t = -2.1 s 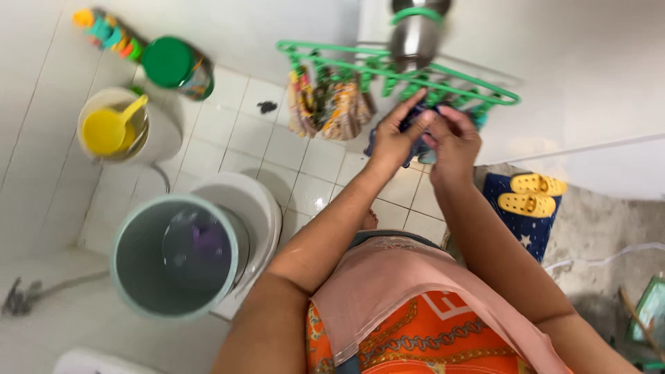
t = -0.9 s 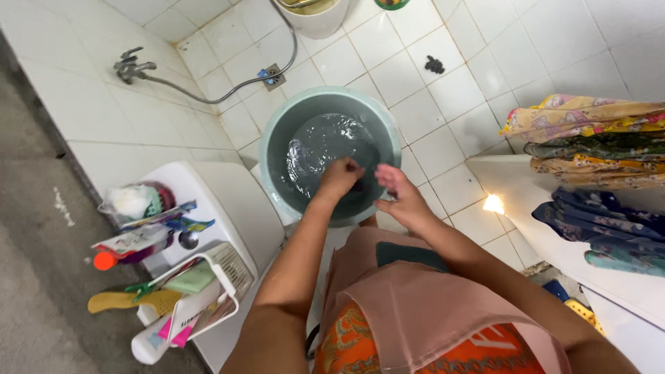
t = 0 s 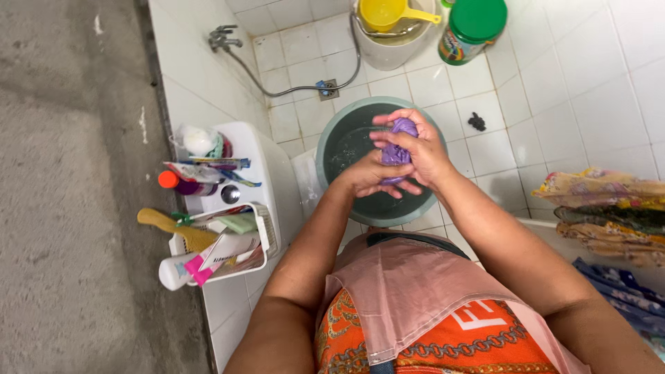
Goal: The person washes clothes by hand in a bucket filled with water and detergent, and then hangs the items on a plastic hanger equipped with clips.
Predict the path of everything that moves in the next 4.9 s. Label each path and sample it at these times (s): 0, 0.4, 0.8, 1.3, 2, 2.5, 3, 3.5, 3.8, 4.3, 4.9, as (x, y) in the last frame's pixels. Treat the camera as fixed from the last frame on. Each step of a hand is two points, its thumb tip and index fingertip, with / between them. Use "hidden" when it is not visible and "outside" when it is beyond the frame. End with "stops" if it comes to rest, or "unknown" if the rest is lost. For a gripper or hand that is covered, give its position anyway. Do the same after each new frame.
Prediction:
purple underwear: (398, 149) (394, 168) (403, 170) (557, 192) outside outside outside outside outside (656, 343) outside
left hand: (403, 157)/(411, 160) (402, 188)/(399, 191) (409, 185)/(395, 181) (490, 165)/(505, 147) (598, 276)/(612, 246) (603, 261)/(591, 256) (647, 263)/(652, 255) (618, 300)/outside (565, 244)/(581, 238) (527, 293)/(522, 282) (645, 268)/(624, 271)
right hand: (392, 133)/(393, 117) (376, 131)/(377, 149) (397, 142)/(398, 151) (521, 199)/(532, 171) (632, 270)/(620, 264) (650, 297)/(647, 284) outside/(661, 301) (622, 283)/(629, 272) outside outside/(637, 336) (603, 308)/(625, 297)

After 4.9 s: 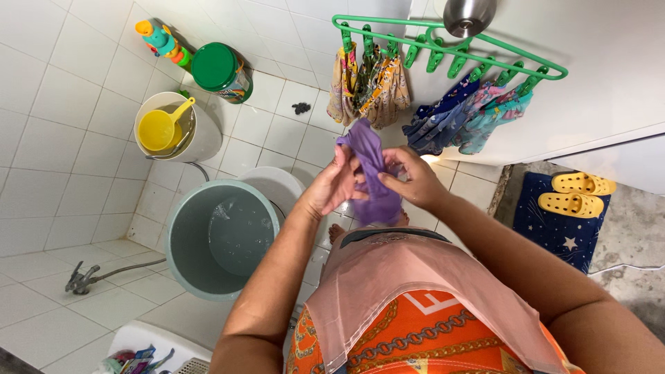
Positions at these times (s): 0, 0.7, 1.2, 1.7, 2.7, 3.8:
purple underwear: (369, 171) (366, 137) (375, 155) (385, 154) (437, 109) (433, 90)
left hand: (341, 150)/(366, 145) (356, 159)/(353, 142) (349, 179)/(347, 163) (350, 182)/(356, 177) (423, 64)/(438, 62) (443, 97)/(428, 72)
right hand: (381, 180)/(383, 158) (413, 135)/(414, 122) (422, 148)/(396, 131) (412, 138)/(406, 127) (455, 91)/(447, 77) (447, 77)/(452, 70)

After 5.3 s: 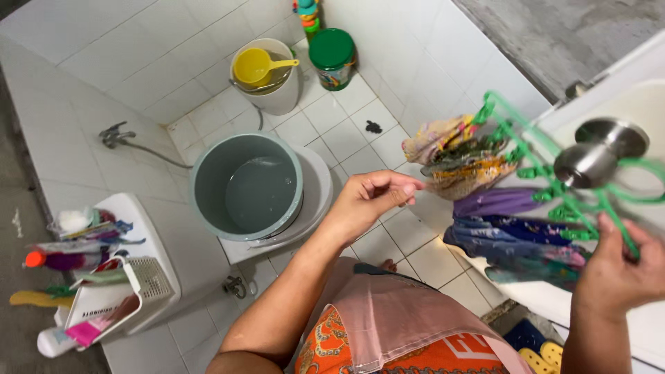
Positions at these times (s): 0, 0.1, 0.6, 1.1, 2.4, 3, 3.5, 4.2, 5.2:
purple underwear: (497, 203) (489, 211) (482, 236) (477, 255) (331, 298) (338, 262) (351, 241) (346, 269) (384, 235)
green plastic clip hanger: (566, 182) (550, 186) (547, 217) (504, 230) (334, 243) (333, 216) (353, 181) (351, 201) (391, 196)
teal floral underwear: (535, 272) (531, 280) (536, 300) (542, 280) (399, 264) (404, 241) (429, 224) (421, 259) (454, 242)
metal pole with orange collar: hidden hidden (213, 342) (213, 342) outside outside outside outside outside
left hand: (409, 189)/(420, 187) (394, 183)/(404, 183) (388, 191)/(390, 189) (426, 241)/(425, 232) outside (161, 373)/outside outside outside (245, 283)/(234, 283)
right hand: (608, 236)/(618, 231) (591, 245)/(599, 242) (602, 262)/(594, 250) (562, 251)/(568, 249) (373, 233)/(382, 229) (371, 208)/(376, 202) (396, 178)/(405, 172) (388, 203)/(398, 187) (442, 195)/(448, 189)

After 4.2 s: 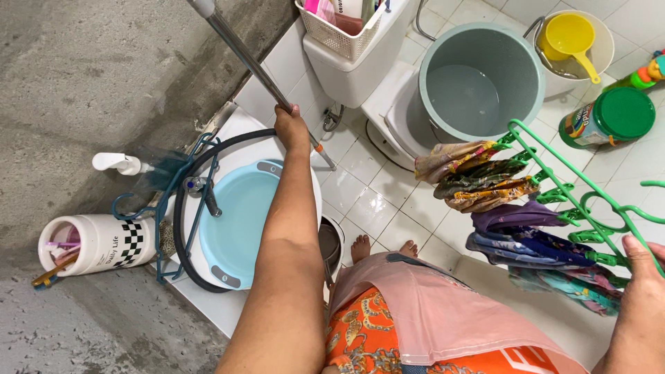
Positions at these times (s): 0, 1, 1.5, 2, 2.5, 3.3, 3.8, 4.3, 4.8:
purple underwear: (514, 217) (561, 243) (635, 342) outside outside (616, 336) (606, 342) (575, 324) (579, 317)
green plastic clip hanger: (582, 197) (598, 237) (661, 346) outside outside outside stops
teal floral underwear: (566, 289) (607, 320) outside outside outside stops
metal pole with orange collar: (265, 81) (258, 108) (258, 108) hidden hidden hidden hidden hidden hidden
left hand: (295, 103)/(289, 105) (395, 127)/(390, 116) (645, 247)/(637, 245) outside outside outside/(658, 345) outside outside outside
right hand: (630, 238)/(641, 242) (643, 292)/(651, 297) outside outside outside (624, 343)/(623, 341) (626, 349)/(628, 347) (600, 331)/(604, 331) (614, 322)/(617, 320)

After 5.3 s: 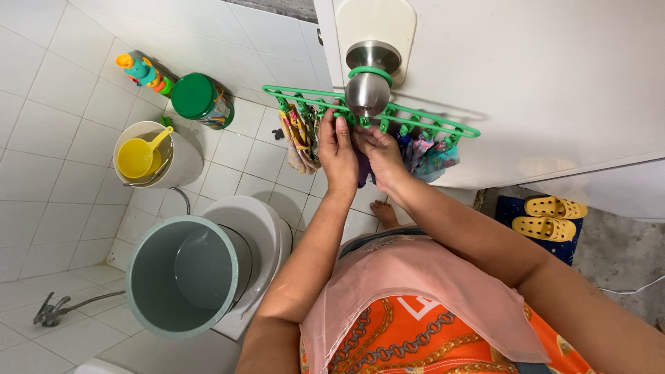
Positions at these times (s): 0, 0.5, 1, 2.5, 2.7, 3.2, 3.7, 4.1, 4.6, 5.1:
purple underwear: (362, 166) (359, 158) (356, 156) (357, 136) stops
teal floral underwear: (441, 159) (441, 159) (441, 159) (451, 173) (438, 195) (394, 190) (380, 162) (381, 165) (371, 157) (371, 157)
pink patterned underwear: (420, 152) (420, 152) (420, 152) (420, 152) (420, 152) (420, 152) (420, 152) (420, 152) (420, 152) (455, 132)
left hand: (341, 121)/(336, 110) (336, 115)/(337, 102) (338, 116)/(337, 109) (452, 142)/(451, 134) (452, 141)/(451, 131) (367, 130)/(364, 115) (372, 123)/(375, 114) (372, 124)/(373, 112) (378, 132)/(366, 122) (444, 136)/(441, 117)
right hand: (356, 137)/(353, 129) (361, 135)/(359, 133) (358, 130)/(359, 128) (457, 168)/(454, 164) (451, 182)/(448, 179) (398, 177)/(397, 171) (385, 144)/(384, 140) (394, 142)/(394, 139) (385, 143)/(377, 140) (448, 138)/(443, 132)

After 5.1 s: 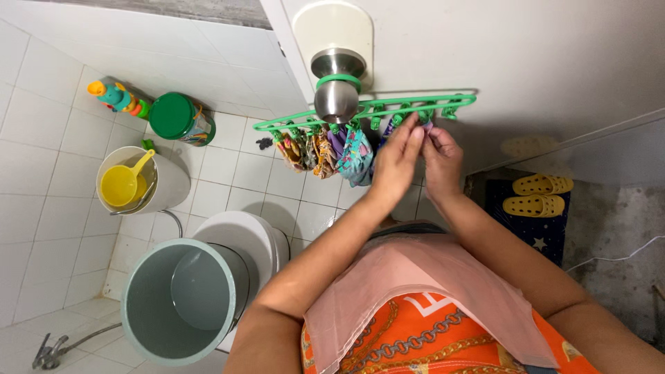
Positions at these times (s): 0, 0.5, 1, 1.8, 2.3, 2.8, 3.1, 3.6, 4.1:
pink patterned underwear: (425, 130) (427, 162) (383, 207) (391, 163) (386, 161) (382, 156) (372, 166) (372, 166) hidden
left hand: (419, 133)/(414, 114) (420, 130)/(419, 123) (367, 136)/(354, 121) (373, 122)/(379, 117) (372, 124)/(376, 119) (369, 152)/(366, 139) (303, 223)/(298, 217) (249, 291)/(243, 295) (233, 300)/(223, 326)
right hand: (424, 133)/(419, 128) (433, 159)/(426, 156) (387, 182)/(384, 179) (396, 142)/(396, 136) (396, 142)/(396, 138) (398, 145)/(396, 137) (384, 191)/(387, 193) (287, 227)/(286, 225) (231, 260)/(223, 235)

